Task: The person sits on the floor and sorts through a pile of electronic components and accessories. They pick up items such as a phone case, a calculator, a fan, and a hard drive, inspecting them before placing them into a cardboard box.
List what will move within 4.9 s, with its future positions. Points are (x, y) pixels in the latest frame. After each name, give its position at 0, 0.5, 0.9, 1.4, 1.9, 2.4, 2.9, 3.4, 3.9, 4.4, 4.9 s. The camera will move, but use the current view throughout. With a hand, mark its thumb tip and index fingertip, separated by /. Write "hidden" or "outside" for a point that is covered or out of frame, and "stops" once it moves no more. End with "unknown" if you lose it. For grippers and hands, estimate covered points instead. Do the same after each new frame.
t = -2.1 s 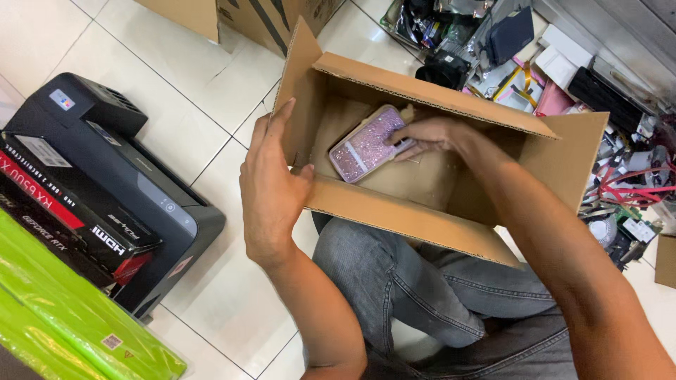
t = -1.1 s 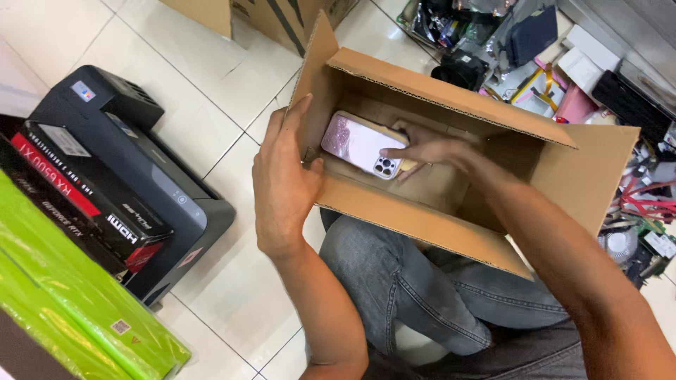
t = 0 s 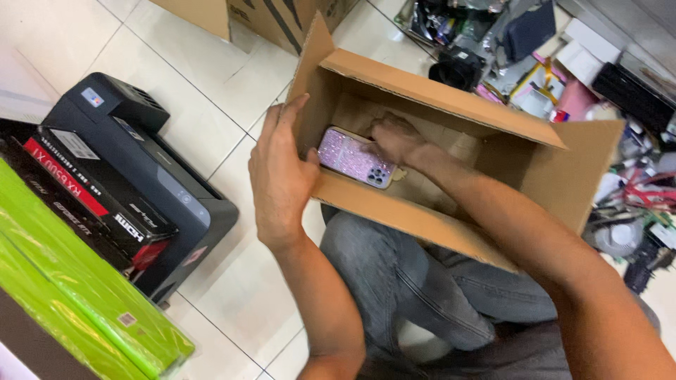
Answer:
open cardboard box: (425, 153) (424, 163) (424, 163) (424, 163) (424, 163) (424, 163) (424, 163) (409, 142) (403, 159) (419, 155) (419, 155)
dark phone case in yellow packaging: hidden (584, 274) (511, 185) (508, 188) (599, 244) outside (518, 190) (391, 133) (387, 107) (382, 113) (404, 134)
left hand: (315, 161)/(308, 102) (547, 310)/(547, 282) (529, 234)/(505, 191) (528, 225)/(513, 216) (614, 275)/(573, 215) (642, 322)/outside (465, 194)/(455, 135) (347, 183)/(328, 140) (353, 188)/(307, 117) (347, 179)/(332, 121) (377, 127)/(378, 127)
right hand: (365, 150)/(368, 146) (640, 226)/(624, 200) (526, 215)/(531, 201) (516, 211)/(514, 197) (672, 248)/(649, 211) outside (647, 260)/outside (454, 169)/(442, 145) (406, 110)/(416, 114) (389, 121)/(422, 122) (428, 130)/(434, 138)

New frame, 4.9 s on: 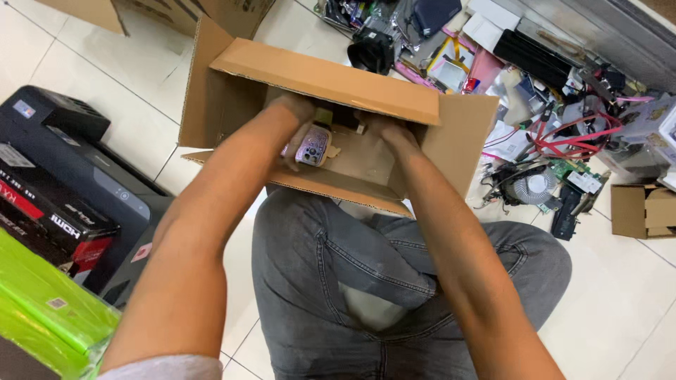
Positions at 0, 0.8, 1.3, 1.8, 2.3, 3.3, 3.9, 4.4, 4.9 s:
stack of phone cases with pink glitter case on top: (309, 146) (296, 142) (296, 148) (293, 146) (295, 147) hidden (306, 146) stops
dark phone case in yellow packaging: (338, 118) (340, 126) (329, 133) hidden hidden hidden hidden hidden hidden
dark blue folding calculator: (434, 14) (434, 14) (434, 14) (434, 14) (434, 14) (434, 14) (434, 14) (453, 8) outside
left hand: (309, 113)/(311, 114) (285, 140)/(289, 119) (299, 151)/(299, 125) (287, 133)/(289, 125) (283, 152)/(292, 128) (496, 167)/(491, 138) (481, 67)/(469, 63) (444, 45)/outside (504, 32)/outside
right hand: (355, 110)/(369, 120) (337, 137)/(347, 127) (329, 156)/(336, 170) (324, 149)/(337, 157) (313, 161)/(327, 162) (589, 157)/(575, 149) (528, 66)/(527, 50) (458, 42)/(462, 33) (503, 18)/(486, 21)

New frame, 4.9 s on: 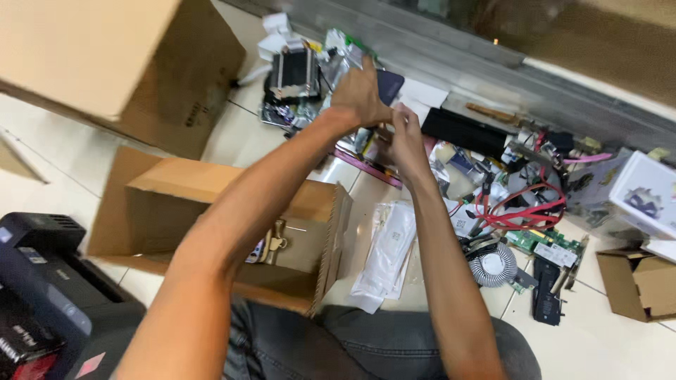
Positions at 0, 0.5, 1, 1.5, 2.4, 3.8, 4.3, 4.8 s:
dark blue folding calculator: (387, 88) (418, 229) outside (358, 376) outside (359, 345) (372, 330) (439, 257)
left hand: (409, 117)/(369, 62) (411, 284)/(412, 212) outside/(347, 361) outside/(349, 369) outside/(341, 374) (283, 303)/(293, 290) outside/(358, 308) (422, 361)/(399, 298)
right hand: (399, 108)/(394, 108) (415, 250)/(404, 200) outside/(347, 318) outside/(347, 306) outside/(349, 325) outside/(398, 375) (409, 362)/(370, 299) (429, 258)/(438, 267)

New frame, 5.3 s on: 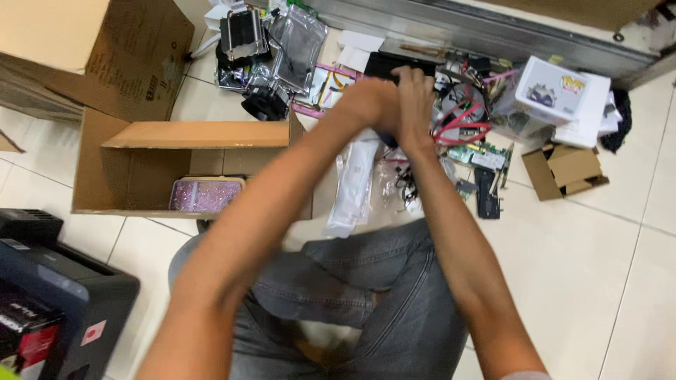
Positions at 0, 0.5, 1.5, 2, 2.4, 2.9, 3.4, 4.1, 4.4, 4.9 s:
tower CPU cooler with fan and copper pipes: (244, 33) (251, 35) (399, 67) (406, 62) (421, 46) (433, 50) (424, 57) (386, 62) (387, 59) (392, 64)
left hand: (398, 129)/(391, 108) (283, 34)/(208, 2) (403, 135)/outside (388, 79)/(390, 18) (396, 51)/(379, 15) (402, 50)/(419, 22) (387, 54)/(397, 38) (341, 29)/(368, 63) (352, 14)/(367, 62) (389, 51)/(394, 63)
right hand: (400, 87)/(394, 71) (319, 75)/(325, 58) (403, 93)/(411, 86) (414, 94)/(422, 74) (429, 73)/(412, 68) (453, 78)/(409, 83) (454, 82)/(428, 105) (389, 91)/(397, 75) (374, 95)/(419, 57) (391, 87)/(432, 58)

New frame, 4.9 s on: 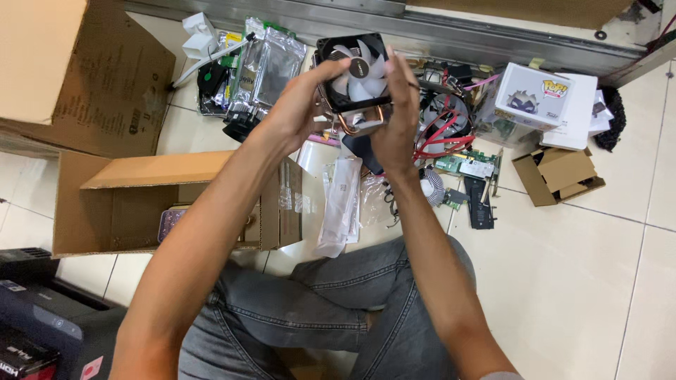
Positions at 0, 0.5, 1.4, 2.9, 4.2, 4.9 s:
tower CPU cooler with fan and copper pipes: (355, 79) (397, 65) (368, 134) (312, 145) stops
round aluminium heatsink with black fan: (242, 126) (242, 126) (242, 126) (242, 126) (299, 88) (277, 110)
black phone case in silver-green pouch: (276, 70) (276, 70) (271, 70) (288, 70) (277, 84) (277, 84)
left hand: (346, 69)/(356, 78) (391, 36)/(392, 72) (286, 94)/(286, 101) (270, 120)/(249, 85) (285, 82)/(286, 56) (280, 106)/(234, 93)
right hand: (360, 100)/(394, 70) (400, 101)/(408, 56) (386, 165)/(383, 126) (285, 82)/(306, 74) (316, 125)/(317, 70) (302, 125)/(285, 77)

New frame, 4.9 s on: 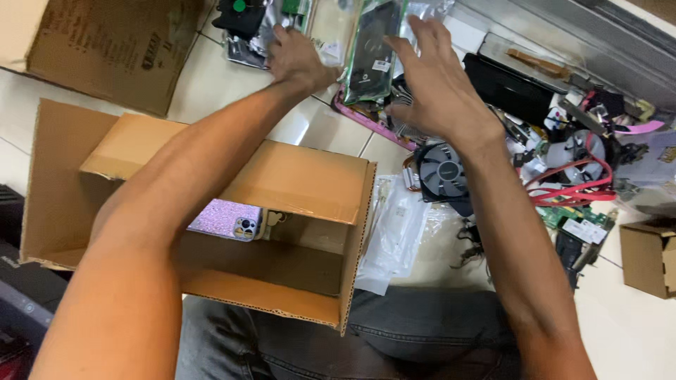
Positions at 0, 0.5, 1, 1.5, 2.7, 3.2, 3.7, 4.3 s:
black phone case in silver-green pouch: (375, 51) (375, 48) (376, 48) (394, 17) (447, 371) (463, 350) outside outside
clear phone case in silver-green pouch: (332, 30) (332, 30) (332, 30) (334, 27) outside (265, 371) (273, 346) (195, 375)
left hand: (352, 73)/(293, 38) (352, 53)/(280, 24) (345, 58)/(316, 48) (340, 70)/(287, 41) (336, 354)/(329, 307) (316, 353)/(312, 292) (309, 321)/(305, 269) outside/(271, 285)
right hand: (389, 118)/(390, 43) (371, 52)/(419, 13) (362, 60)/outside (374, 11)/outside outside/(490, 284) (495, 368)/(547, 309) outside/(407, 277) outside/(300, 259)

